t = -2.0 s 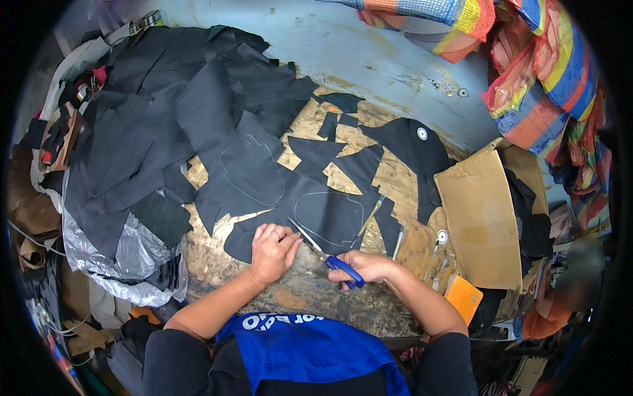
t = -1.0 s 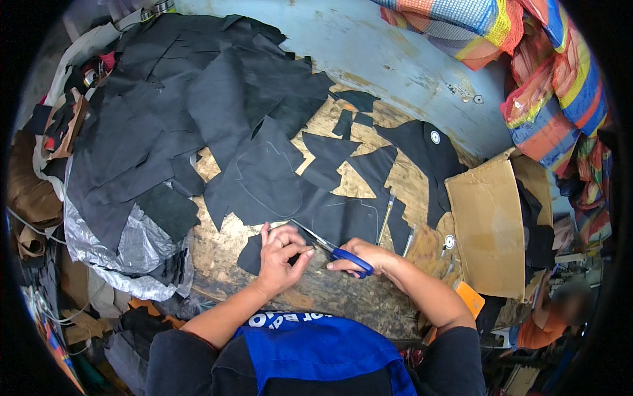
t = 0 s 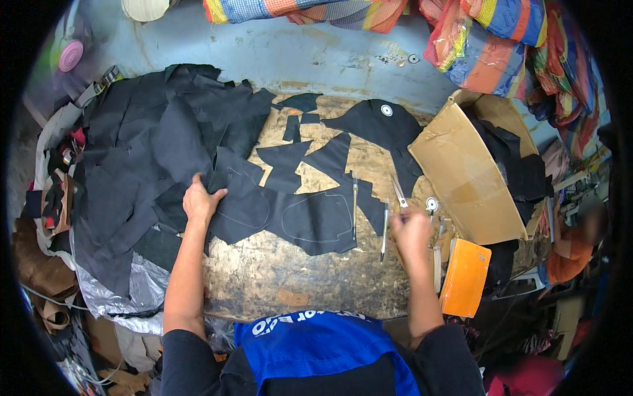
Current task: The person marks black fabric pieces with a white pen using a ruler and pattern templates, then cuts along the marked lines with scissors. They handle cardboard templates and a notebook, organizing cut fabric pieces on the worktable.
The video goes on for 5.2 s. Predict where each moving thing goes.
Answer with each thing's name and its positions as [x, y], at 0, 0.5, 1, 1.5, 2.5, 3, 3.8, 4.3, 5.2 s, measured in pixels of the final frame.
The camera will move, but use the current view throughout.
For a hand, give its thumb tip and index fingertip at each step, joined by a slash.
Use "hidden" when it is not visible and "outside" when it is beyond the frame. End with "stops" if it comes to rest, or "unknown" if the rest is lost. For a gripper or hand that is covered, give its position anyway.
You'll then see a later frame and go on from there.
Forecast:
black fabric piece with white outlines: [275, 210] [261, 213] [450, 174] [543, 90] hidden hidden hidden hidden hidden
orange notebook: [465, 278] [465, 278] [465, 278] [465, 278] [463, 278] [462, 276] [476, 282] [348, 254] [303, 258]
small curved cardboard template: [292, 297] [292, 297] [292, 297] [293, 286] [300, 201] [300, 203] [296, 196] [301, 189] [304, 190]
left hand: [221, 190]/[202, 179] [204, 179]/[210, 158] [274, 249]/[262, 202] [290, 293]/[287, 272] [296, 207]/[291, 193] [296, 210]/[292, 199] [296, 203]/[293, 194] [293, 202]/[289, 190] [300, 239]/[280, 190]
right hand: [385, 219]/[398, 220] [248, 235]/[251, 186] [548, 170]/[534, 148] [542, 138]/[552, 120] [463, 285]/[473, 291] [465, 282]/[472, 284] [482, 287]/[488, 286] [360, 262]/[368, 254] [292, 304]/[305, 260]

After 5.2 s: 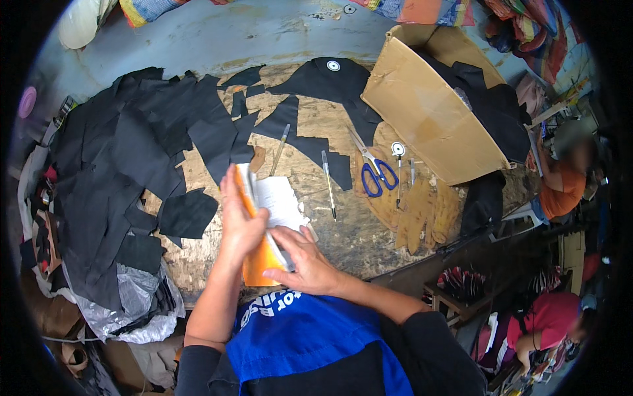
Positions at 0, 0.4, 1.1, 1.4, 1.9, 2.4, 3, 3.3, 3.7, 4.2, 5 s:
blue-handled scissors: [370, 161] [370, 161] [370, 161] [368, 147] [360, 140] [360, 140] [360, 140] [360, 140] [357, 141] [358, 105] [398, 153]
orange notebook: [265, 228] [229, 239] [232, 233] stops
clear pen with brownish barrel: [280, 148] [280, 148] [280, 148] [280, 148] [280, 148] [280, 148] [280, 148] [280, 148] [272, 131] [281, 119] hidden
white marking pen: [329, 185] [329, 185] [329, 185] [329, 185] [329, 185] [329, 185] [329, 185] [304, 160] [291, 137] [279, 115] [378, 146]
clear pen with black tip: [399, 183] [399, 183] [399, 183] hidden hidden hidden [389, 171] [388, 167] [367, 127] [359, 90] [384, 144]
clear pen with grey cap: [412, 174] [412, 174] [412, 174] [412, 174] [412, 174] [382, 164] [414, 167] [414, 167] [414, 167] hidden hidden
stack of brown cardboard templates: [417, 210] [417, 210] [412, 208] [393, 195] [360, 173] [354, 190] stops
left hand: [261, 209]/[231, 165] [180, 250]/[167, 215] [375, 204]/[372, 178] [356, 176]/[351, 151] [256, 160]/[247, 148] [257, 166]/[247, 153] [309, 180]/[312, 165] [334, 176]/[314, 170] [279, 148]/[265, 136] [284, 122]/[282, 119] [367, 143]/[352, 130]
right hand: [265, 278]/[270, 230] [256, 288]/[246, 252] [418, 203]/[447, 207] [379, 203]/[419, 194] [342, 189]/[381, 171] [373, 178]/[389, 171] [382, 183]/[390, 192] [387, 161]/[390, 168] [352, 140]/[366, 141] [354, 117]/[364, 109] [400, 160]/[405, 150]

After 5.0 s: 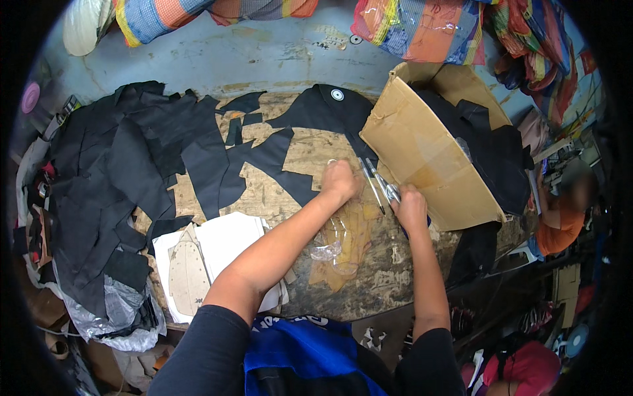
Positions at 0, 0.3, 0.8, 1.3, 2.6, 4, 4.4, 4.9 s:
blue-handled scissors: [393, 195] [404, 210] stops
orange notebook: [213, 263] [213, 263] [213, 263] [213, 263] [213, 263] [213, 263] [213, 263] [203, 276]
stack of brown cardboard templates: [341, 238] [341, 234] [328, 231] [328, 237] [186, 237] [179, 262] [170, 267] [150, 295]
narrow cardboard strip: hidden hidden hidden hidden hidden [251, 254] [265, 232] [254, 242]
left hand: [362, 183]/[348, 167] [350, 187]/[334, 173] [318, 215]/[314, 206] [327, 237]/[319, 210] [185, 239]/[190, 214] [176, 269]/[180, 246] [167, 279]/[172, 252] [140, 300]/[146, 282]
right hand: [394, 201]/[400, 191] [362, 229]/[387, 216] [331, 244]/[368, 211] [341, 228]/[357, 219] [290, 240]/[299, 229] [275, 265]/[282, 217] [275, 256]/[286, 214] [254, 268]/[257, 248]

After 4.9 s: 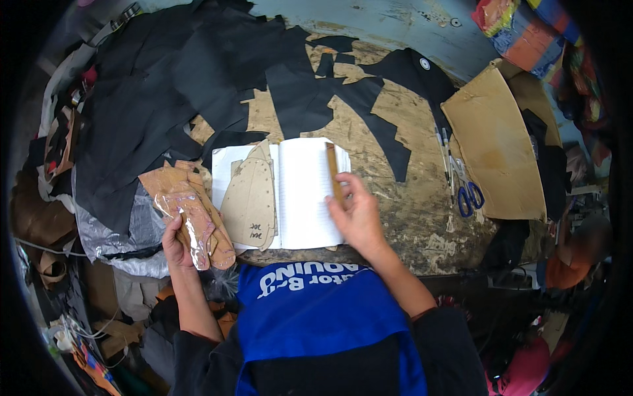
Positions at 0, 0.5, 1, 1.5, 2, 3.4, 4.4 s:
orange notebook: [280, 194] [316, 180] [342, 171] [344, 170] [348, 167] stops
stack of brown cardboard templates: [190, 213] [229, 211] [253, 204] [250, 202] [252, 201] [277, 183] [251, 179]
narrow cardboard strip: [334, 173] [406, 155] [313, 200] [318, 199] hidden hidden hidden
left hand: [176, 217]/[187, 198] [213, 211]/[232, 190] [239, 203]/[258, 179] [235, 202]/[254, 179] [236, 201]/[255, 179] [277, 204]/[292, 185] [262, 201]/[268, 183]
right hand: [329, 199]/[336, 179] [391, 180]/[399, 155] [314, 235]/[319, 225] [316, 233]/[321, 229] [424, 179]/[425, 182] [314, 202]/[322, 181] [301, 213]/[307, 196]

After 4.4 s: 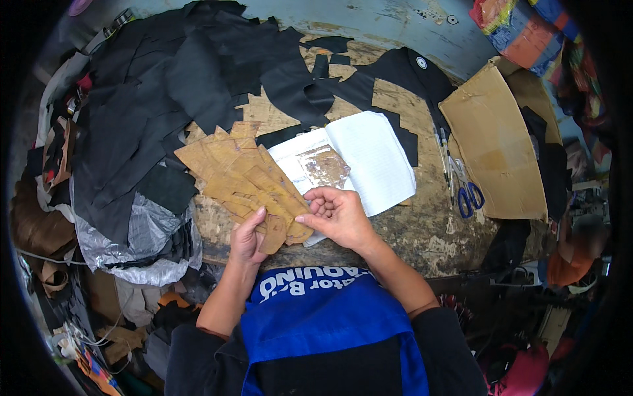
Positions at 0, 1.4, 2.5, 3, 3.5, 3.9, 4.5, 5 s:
stack of brown cardboard templates: [247, 186] [253, 182] [244, 171] [247, 175] [243, 174] [237, 175] [243, 180] [247, 179]
slotted curved cardboard template: hidden [272, 176] [267, 170] [264, 175] [271, 184] [285, 191] [317, 138] [432, 187]
left hand: [259, 208]/[265, 189] [265, 195]/[274, 180] [258, 187]/[258, 165] [274, 209]/[266, 175] [268, 212]/[261, 176] stops
right hand: [298, 220]/[304, 202] [291, 222]/[315, 181] [306, 203]/[317, 182] [304, 196]/[311, 195] [319, 182]/[318, 182] [327, 170]/[322, 169] [366, 158]/[365, 154] [453, 218]/[454, 214]

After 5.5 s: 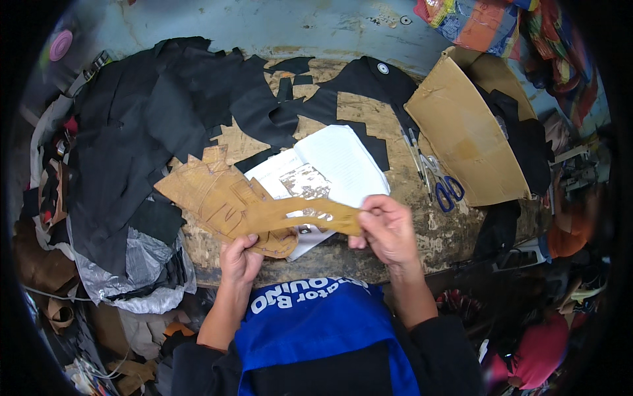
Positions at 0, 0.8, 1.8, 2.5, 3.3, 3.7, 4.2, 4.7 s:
stack of brown cardboard templates: [223, 203] [234, 200] [255, 206] [256, 206] [254, 206] [267, 206] [264, 205] [246, 205]
slotted curved cardboard template: [302, 213] [409, 201] [375, 224] [375, 224] [375, 224] [375, 224] [375, 224] hidden
small cardboard template: hidden [260, 217] [278, 222] [411, 205] hidden hidden hidden hidden
oval cardboard template: [242, 213] [248, 208] [253, 213] [248, 219] [399, 198] [384, 230] [384, 230] hidden
rectangular cardboard template with purple marks: hidden hidden hidden hidden [263, 225] [282, 231] [408, 213] hidden
large tapered cardboard template: hidden hidden hidden hidden hidden [264, 185] [281, 211] [325, 195]
left hand: [253, 240]/[241, 207] [256, 234]/[245, 202] [276, 237]/[264, 204] [267, 234]/[265, 207] [275, 239]/[275, 206] [293, 248]/[287, 215] [286, 242]/[286, 211] [276, 241]/[275, 210]
right hand: [365, 214]/[359, 207] [440, 214]/[439, 211] [389, 219]/[397, 214] [409, 208]/[413, 194] [422, 213]/[422, 204] [316, 223]/[326, 198] [419, 198]/[428, 187] [367, 224]/[367, 208]

